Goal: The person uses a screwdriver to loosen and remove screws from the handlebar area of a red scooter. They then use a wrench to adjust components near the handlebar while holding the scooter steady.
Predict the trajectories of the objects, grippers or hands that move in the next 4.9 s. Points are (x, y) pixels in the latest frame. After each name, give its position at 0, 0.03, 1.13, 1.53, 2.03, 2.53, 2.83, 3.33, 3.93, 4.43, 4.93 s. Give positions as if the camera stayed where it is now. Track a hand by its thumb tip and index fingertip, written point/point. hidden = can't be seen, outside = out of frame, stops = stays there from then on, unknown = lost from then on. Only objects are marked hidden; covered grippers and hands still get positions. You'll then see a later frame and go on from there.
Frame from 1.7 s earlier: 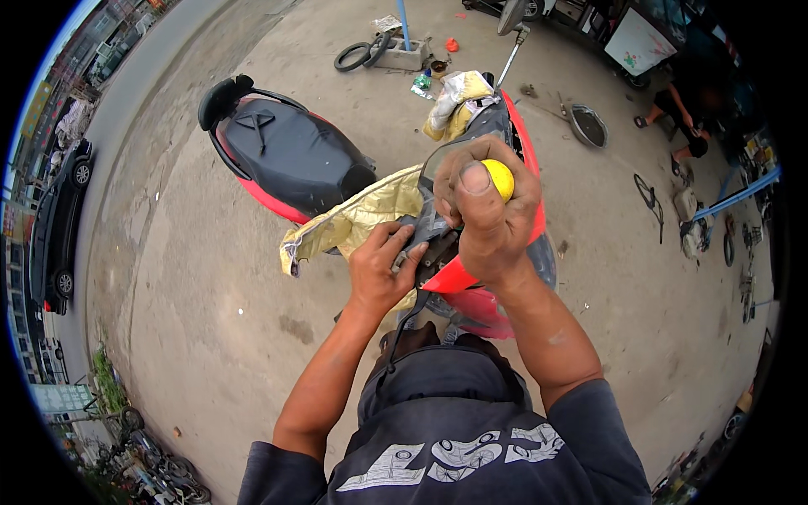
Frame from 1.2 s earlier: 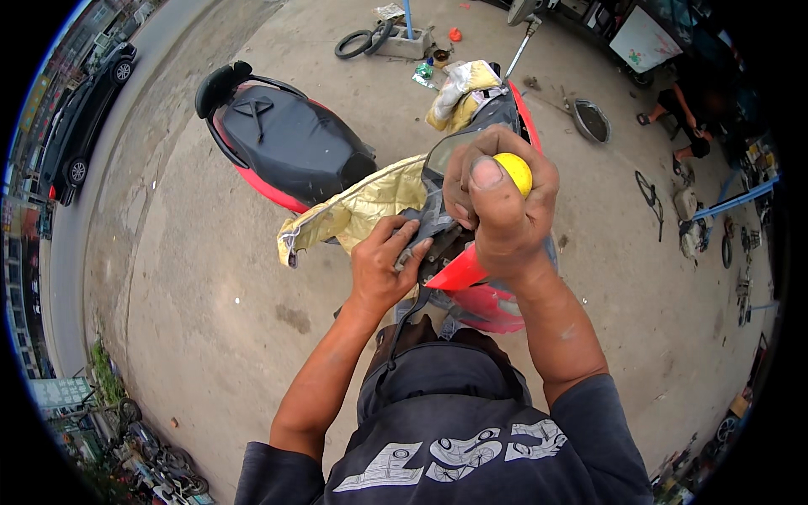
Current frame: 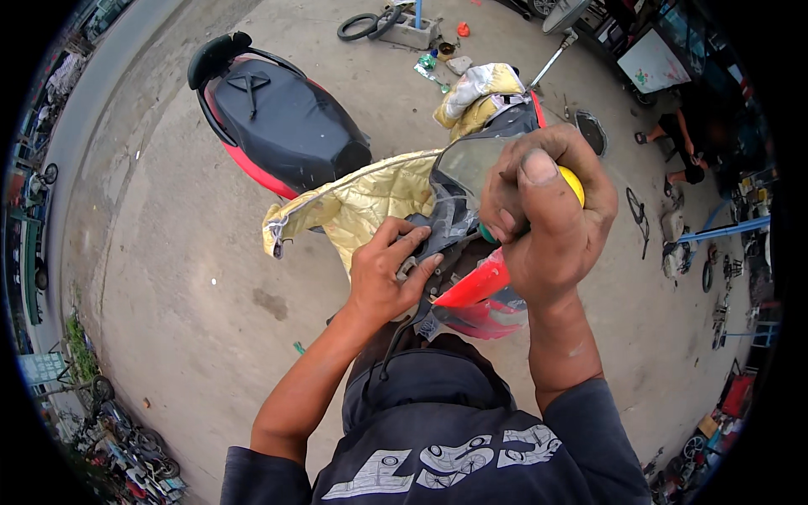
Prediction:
green and yellow screwdriver: (555, 196) (555, 195) (550, 180) (538, 217) (549, 236) (545, 241) (559, 241) (560, 244) (546, 256) stops
right hand: (528, 160)/(512, 173) (528, 159)/(513, 174) (524, 179)/(530, 183) (589, 191)/(555, 175) (585, 215)/(555, 201) (595, 197)/(560, 199) (608, 201)/(575, 203) (613, 217)/(583, 201) (551, 259)/(590, 219) (542, 255)/(579, 218) (541, 255)/(583, 214)

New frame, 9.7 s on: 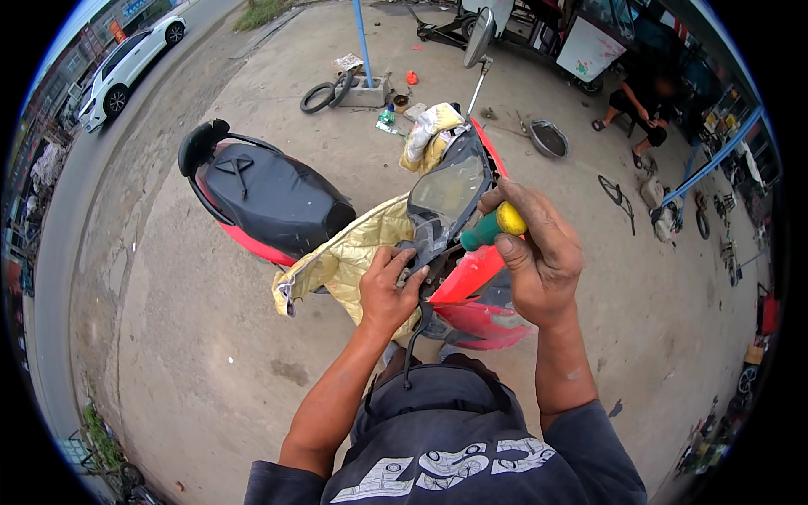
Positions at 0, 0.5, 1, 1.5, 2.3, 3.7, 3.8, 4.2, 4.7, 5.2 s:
right hand: (481, 244)/(495, 189) (484, 243)/(494, 189) (486, 237)/(495, 187) (485, 241)/(496, 187) (491, 243)/(493, 196) (478, 249)/(486, 201) (474, 248)/(487, 198) (478, 243)/(479, 200) (478, 248)/(476, 199) (476, 264)/(479, 210)

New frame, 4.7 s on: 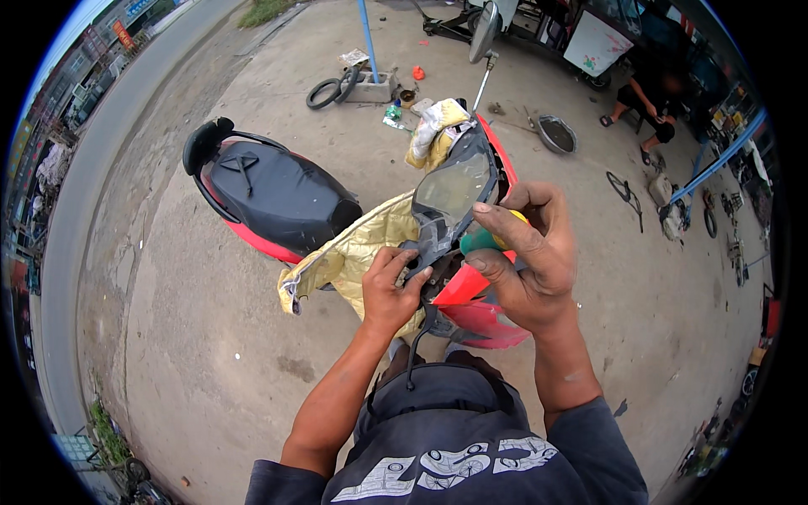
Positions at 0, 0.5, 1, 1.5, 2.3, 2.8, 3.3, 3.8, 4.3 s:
green and yellow screwdriver: (481, 239) (481, 244) (477, 253) (482, 245) (493, 251) (486, 255) (483, 251) (428, 218) (438, 208)
right hand: (482, 252)/(480, 202) (481, 268)/(484, 213) (479, 272)/(474, 221) (477, 266)/(481, 208) (499, 262)/(510, 211) (489, 265)/(498, 208) (485, 262)/(495, 204) (406, 227)/(406, 195) (405, 195)/(408, 200)

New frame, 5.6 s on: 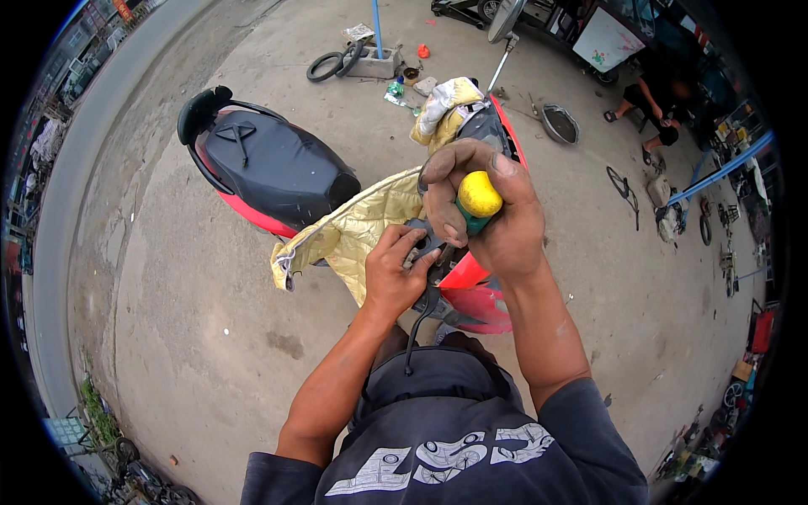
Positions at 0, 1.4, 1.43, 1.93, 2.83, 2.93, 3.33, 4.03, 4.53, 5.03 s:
right hand: (503, 155)/(440, 188) (512, 154)/(440, 166) (513, 154)/(440, 169) (534, 167)/(448, 169) (528, 164)/(448, 177) (539, 168)/(456, 181) (540, 175)/(455, 183) (543, 159)/(459, 179) (519, 157)/(446, 167) (544, 161)/(461, 166)

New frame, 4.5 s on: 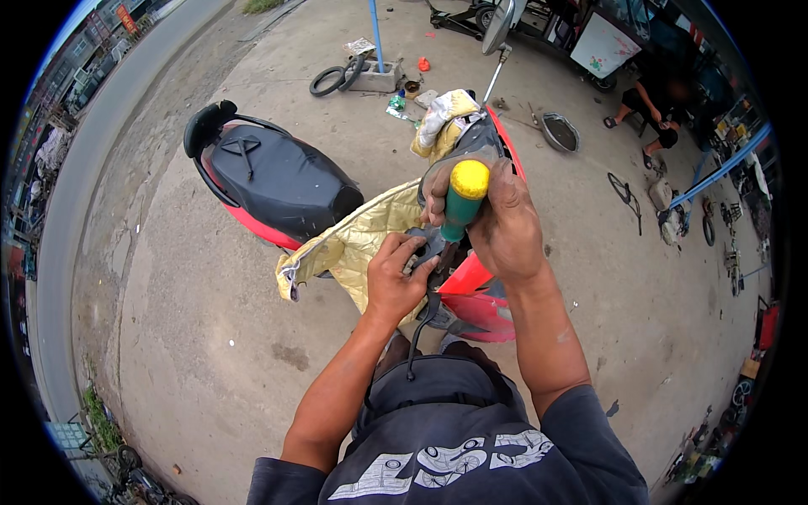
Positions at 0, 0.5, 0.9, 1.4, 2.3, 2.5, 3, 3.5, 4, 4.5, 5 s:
green and yellow screwdriver: (461, 207) (476, 207) (473, 205) (472, 206) (492, 219) (486, 221) (486, 214) (480, 209) (488, 207) (472, 208) (471, 196)
left hand: (432, 261)/(424, 240) (432, 261)/(424, 239) (432, 262)/(424, 239) (427, 267)/(418, 242) (433, 280)/(434, 267) (434, 278)/(432, 267) (432, 276)/(427, 268) (430, 274)/(426, 269) stops
right hand: (507, 163)/(440, 176) (533, 165)/(454, 174) (528, 165)/(451, 179) (523, 159)/(450, 179) (542, 164)/(462, 197) (549, 166)/(462, 203) (535, 164)/(461, 194) (530, 163)/(454, 185) (526, 152)/(462, 188) (504, 158)/(441, 181) (516, 148)/(446, 172)

